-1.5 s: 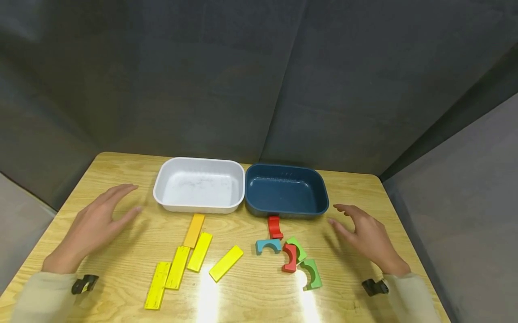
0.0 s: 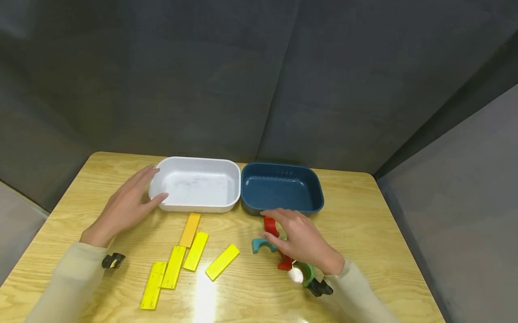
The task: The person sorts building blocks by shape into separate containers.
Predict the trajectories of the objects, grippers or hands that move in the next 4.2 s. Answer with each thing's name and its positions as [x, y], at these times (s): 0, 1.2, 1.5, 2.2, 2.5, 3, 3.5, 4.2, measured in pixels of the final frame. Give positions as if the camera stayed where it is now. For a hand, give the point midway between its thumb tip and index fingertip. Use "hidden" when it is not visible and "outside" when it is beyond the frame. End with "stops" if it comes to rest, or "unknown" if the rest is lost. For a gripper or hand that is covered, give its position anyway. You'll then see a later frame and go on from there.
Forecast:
yellow rectangular block: [223, 262] [223, 262] [223, 262] [222, 263] [222, 264] [224, 263] [227, 253] [228, 208]
right hand: [269, 223] [231, 255] [229, 257] [229, 258] [230, 260] [231, 259] [236, 250] [236, 210]

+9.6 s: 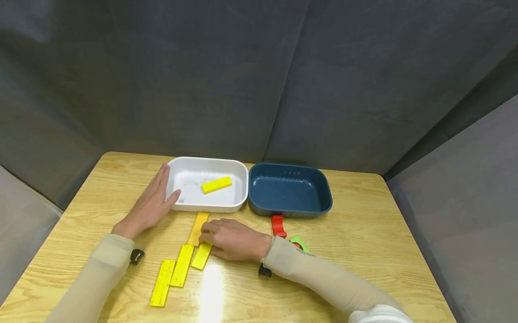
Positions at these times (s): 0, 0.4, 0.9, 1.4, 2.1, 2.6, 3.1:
yellow rectangular block: [204, 250] [204, 251] [206, 254] [206, 254] [207, 253] [209, 244] [208, 228]
right hand: [215, 243] [214, 244] [213, 248] [213, 249] [216, 248] [217, 240] [220, 225]

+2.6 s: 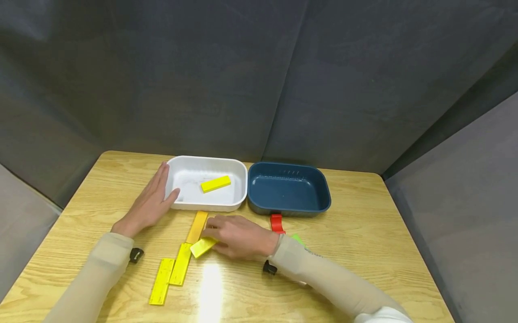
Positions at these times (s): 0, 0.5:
yellow rectangular block: [208, 243] [207, 227]
right hand: [216, 239] [219, 224]

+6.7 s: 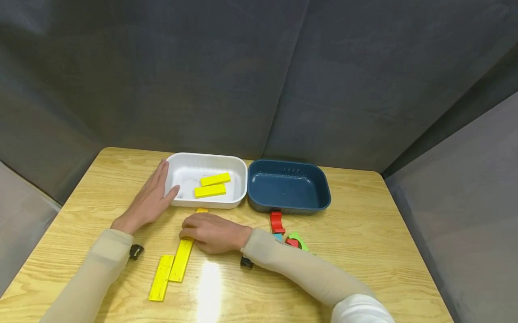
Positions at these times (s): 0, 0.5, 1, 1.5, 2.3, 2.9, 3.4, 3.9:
orange rectangular block: [197, 225] [201, 230] [206, 232] [208, 236] [209, 235] [208, 236] [210, 233] [214, 224]
right hand: [196, 236] [201, 235] [208, 231] [210, 233] [212, 231] [212, 231] [214, 228] [218, 220]

